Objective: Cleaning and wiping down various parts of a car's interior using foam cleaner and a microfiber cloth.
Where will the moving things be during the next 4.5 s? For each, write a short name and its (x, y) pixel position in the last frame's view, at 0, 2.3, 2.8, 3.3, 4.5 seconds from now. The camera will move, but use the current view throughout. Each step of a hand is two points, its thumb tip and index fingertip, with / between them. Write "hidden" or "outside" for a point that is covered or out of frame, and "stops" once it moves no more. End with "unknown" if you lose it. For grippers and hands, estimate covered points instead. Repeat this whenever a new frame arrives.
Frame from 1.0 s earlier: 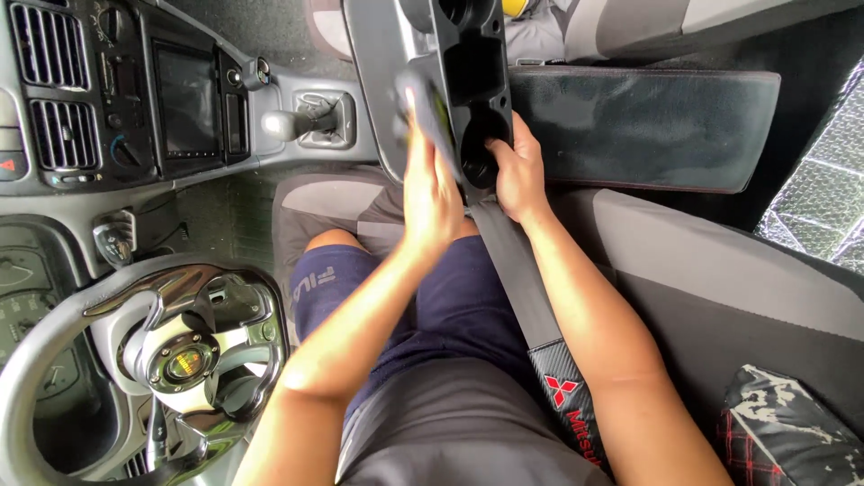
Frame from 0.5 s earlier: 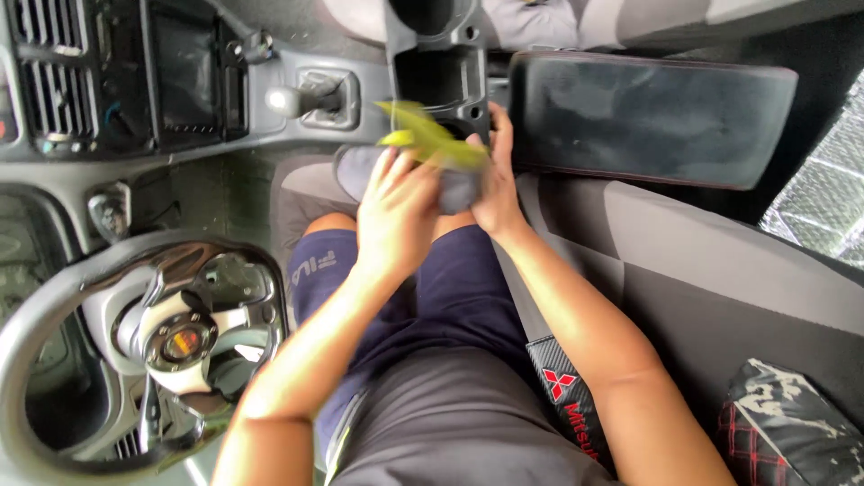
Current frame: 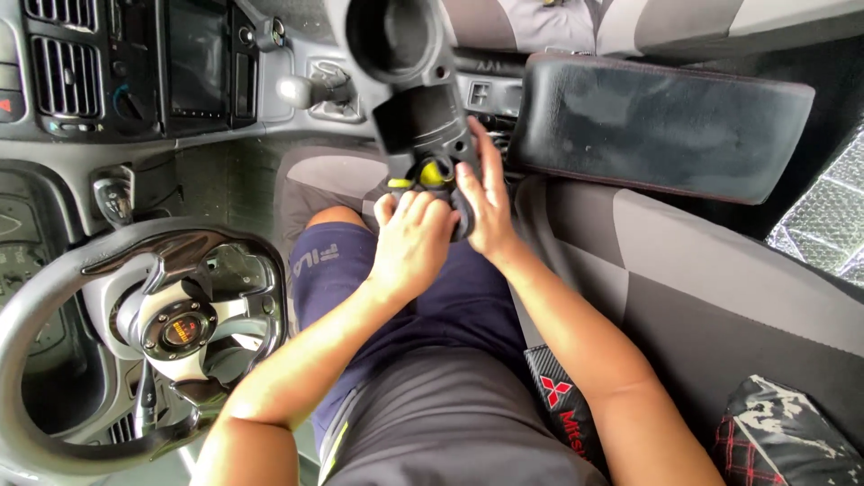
black plastic cup holder organizer: (416, 111) (480, 152) (443, 108) (445, 92) (402, 123)
yellow and grey microfiber cloth: (425, 182) hidden (393, 127) (389, 99) (351, 93)
left hand: (455, 219)/(446, 221) (466, 126)/(467, 111) (408, 171)/(390, 131) (392, 133)/(395, 103) (382, 129)/(377, 101)
right hand: (463, 166)/(473, 122) (494, 140)/(462, 118) (480, 146)/(466, 114) (478, 153)/(465, 119) (454, 176)/(446, 141)

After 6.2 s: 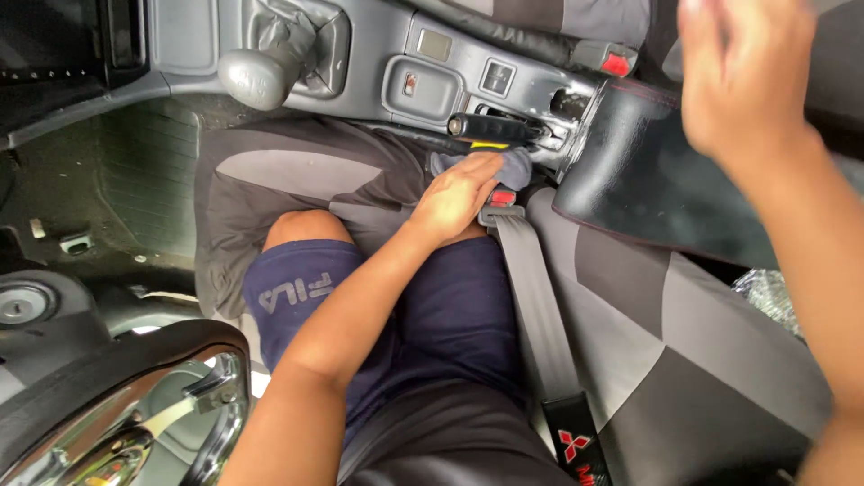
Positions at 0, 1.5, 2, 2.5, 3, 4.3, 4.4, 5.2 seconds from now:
yellow and grey microfiber cloth: (491, 162) (495, 70) (534, 72) (499, 106) (565, 158) (604, 94) (600, 100) (575, 124)
left hand: (492, 173)/(492, 155) (471, 122)/(503, 99) (524, 131)/(557, 122) (484, 160)/(507, 144) (541, 183)/(572, 164) (602, 126)/(611, 90) (598, 127)/(607, 90) (573, 174)/(602, 126)
right hand: (706, 62)/(691, 42) (711, 149)/(723, 107) (712, 148)/(727, 102) (707, 147)/(727, 94) (698, 149)/(718, 95) (695, 147)/(716, 88) (694, 149)/(716, 90) (689, 144)/(710, 85)

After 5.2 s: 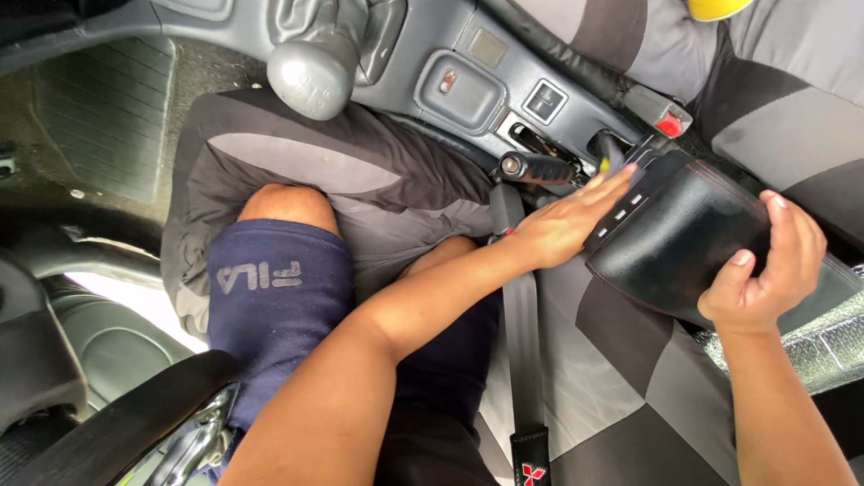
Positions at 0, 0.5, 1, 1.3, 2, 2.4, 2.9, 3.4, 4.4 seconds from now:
yellow and grey microfiber cloth: (607, 169) (606, 167) (588, 159) (597, 165) (529, 191) (576, 97) (545, 75) (484, 90) (478, 114)
left hand: (593, 217)/(634, 178) (574, 207)/(609, 176) (565, 206)/(576, 173) (557, 209)/(561, 188) (519, 186)/(536, 180) (551, 131)/(591, 102) (524, 96)/(564, 72) (495, 105)/(511, 66) (472, 80)/(477, 71)
right hand: (737, 246)/(774, 194) (738, 246)/(774, 196) (739, 241)/(775, 192) (732, 244)/(768, 194) (734, 246)/(770, 201) (742, 245)/(778, 198) (744, 246)/(778, 202) (754, 255)/(798, 206) (745, 267)/(794, 215)

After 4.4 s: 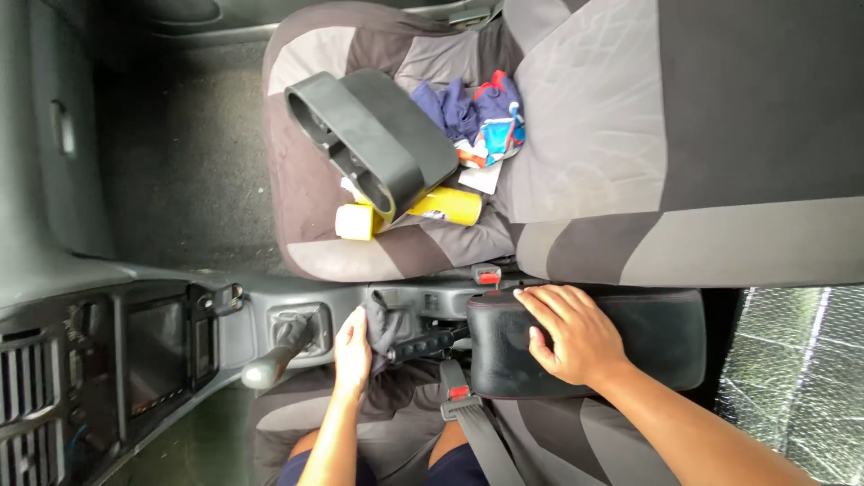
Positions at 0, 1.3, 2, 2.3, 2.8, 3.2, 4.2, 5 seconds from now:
yellow and grey microfiber cloth: (383, 327) (458, 225) (283, 18) outside outside outside outside outside
left hand: (366, 314)/(373, 307) (412, 249)/(413, 221) (263, 25)/(287, 10) outside outside outside outside outside
right hand: (535, 329)/(522, 289) (508, 207)/(493, 191) (522, 191)/(527, 167) (528, 190)/(530, 166) (512, 180)/(517, 157) (507, 171)/(512, 148) (520, 165)/(522, 139) (514, 158)/(520, 138)

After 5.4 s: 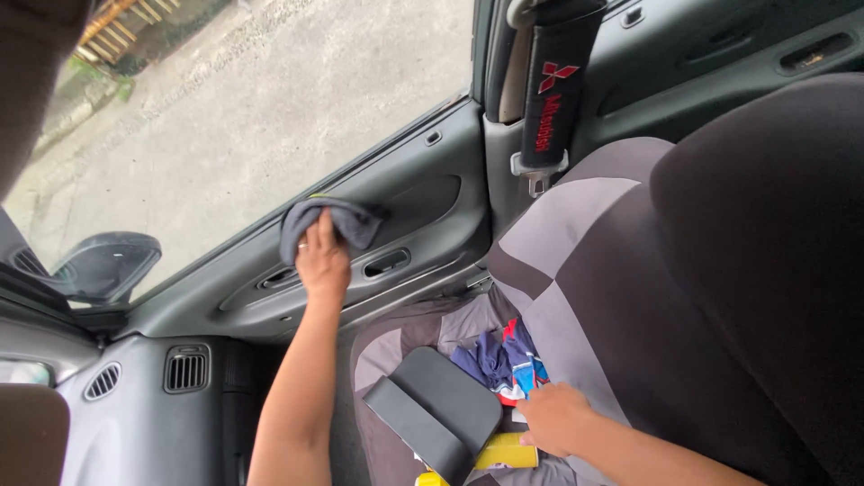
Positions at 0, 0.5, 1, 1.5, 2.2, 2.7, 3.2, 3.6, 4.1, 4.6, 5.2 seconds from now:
yellow and grey microfiber cloth: (328, 224) (432, 193) (354, 206) (491, 109) (482, 89) (465, 77) (492, 50) (522, 20) outside (504, 99) (516, 128)
left hand: (350, 235)/(329, 205) (419, 211)/(449, 187) (367, 236)/(386, 205) (512, 148)/(524, 120) (504, 127)/(510, 101) (496, 123)/(500, 94) unknown
right hand: (524, 449)/(530, 416) (528, 440)/(534, 407) (522, 439)/(528, 408) (526, 435)/(532, 404) (520, 425)/(526, 393) (518, 429)/(528, 399) (510, 428)/(525, 401) (502, 425)/(516, 397) (504, 415)/(518, 388) (506, 414)/(520, 387) (514, 408)/(529, 381)

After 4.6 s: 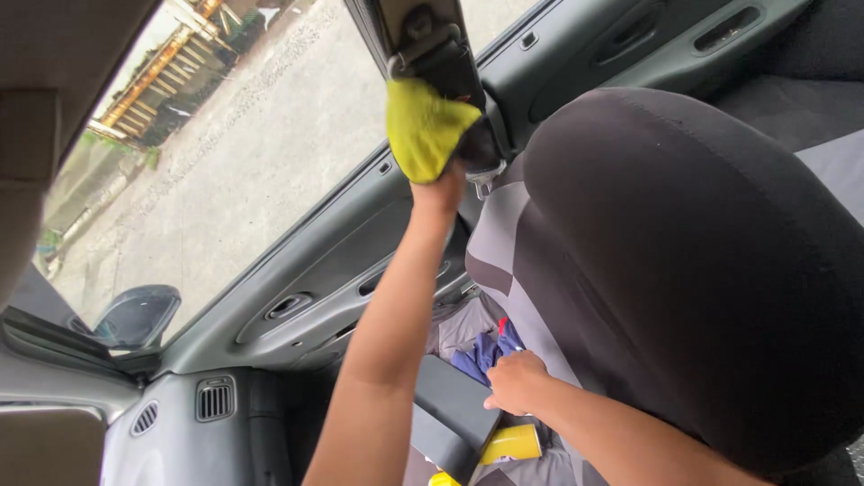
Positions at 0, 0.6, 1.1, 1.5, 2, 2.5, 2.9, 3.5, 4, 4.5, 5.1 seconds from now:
yellow and grey microfiber cloth: (432, 128) (448, 150) (425, 175) (332, 238) (375, 224) (214, 339) (303, 271) (197, 364) (376, 283) (323, 327) (384, 273)
left hand: (449, 147)/(450, 124) (457, 157)/(449, 127) (442, 200)/(431, 178) (384, 247)/(371, 228) (394, 233)/(383, 233) (233, 341)/(216, 332) (307, 296)/(301, 283) (200, 344)/(201, 350) (399, 263)/(400, 265) (334, 321)/(343, 319) (415, 266)/(423, 270)
right hand: (486, 406)/(501, 381) (494, 400)/(508, 375) (498, 400)/(514, 377) (499, 405)/(513, 380) (510, 412)/(521, 386) (568, 418)/(559, 391) (591, 412)/(584, 380) (530, 414)/(533, 385) (504, 404)/(517, 380) (504, 402)/(521, 380) (499, 398)/(516, 378)

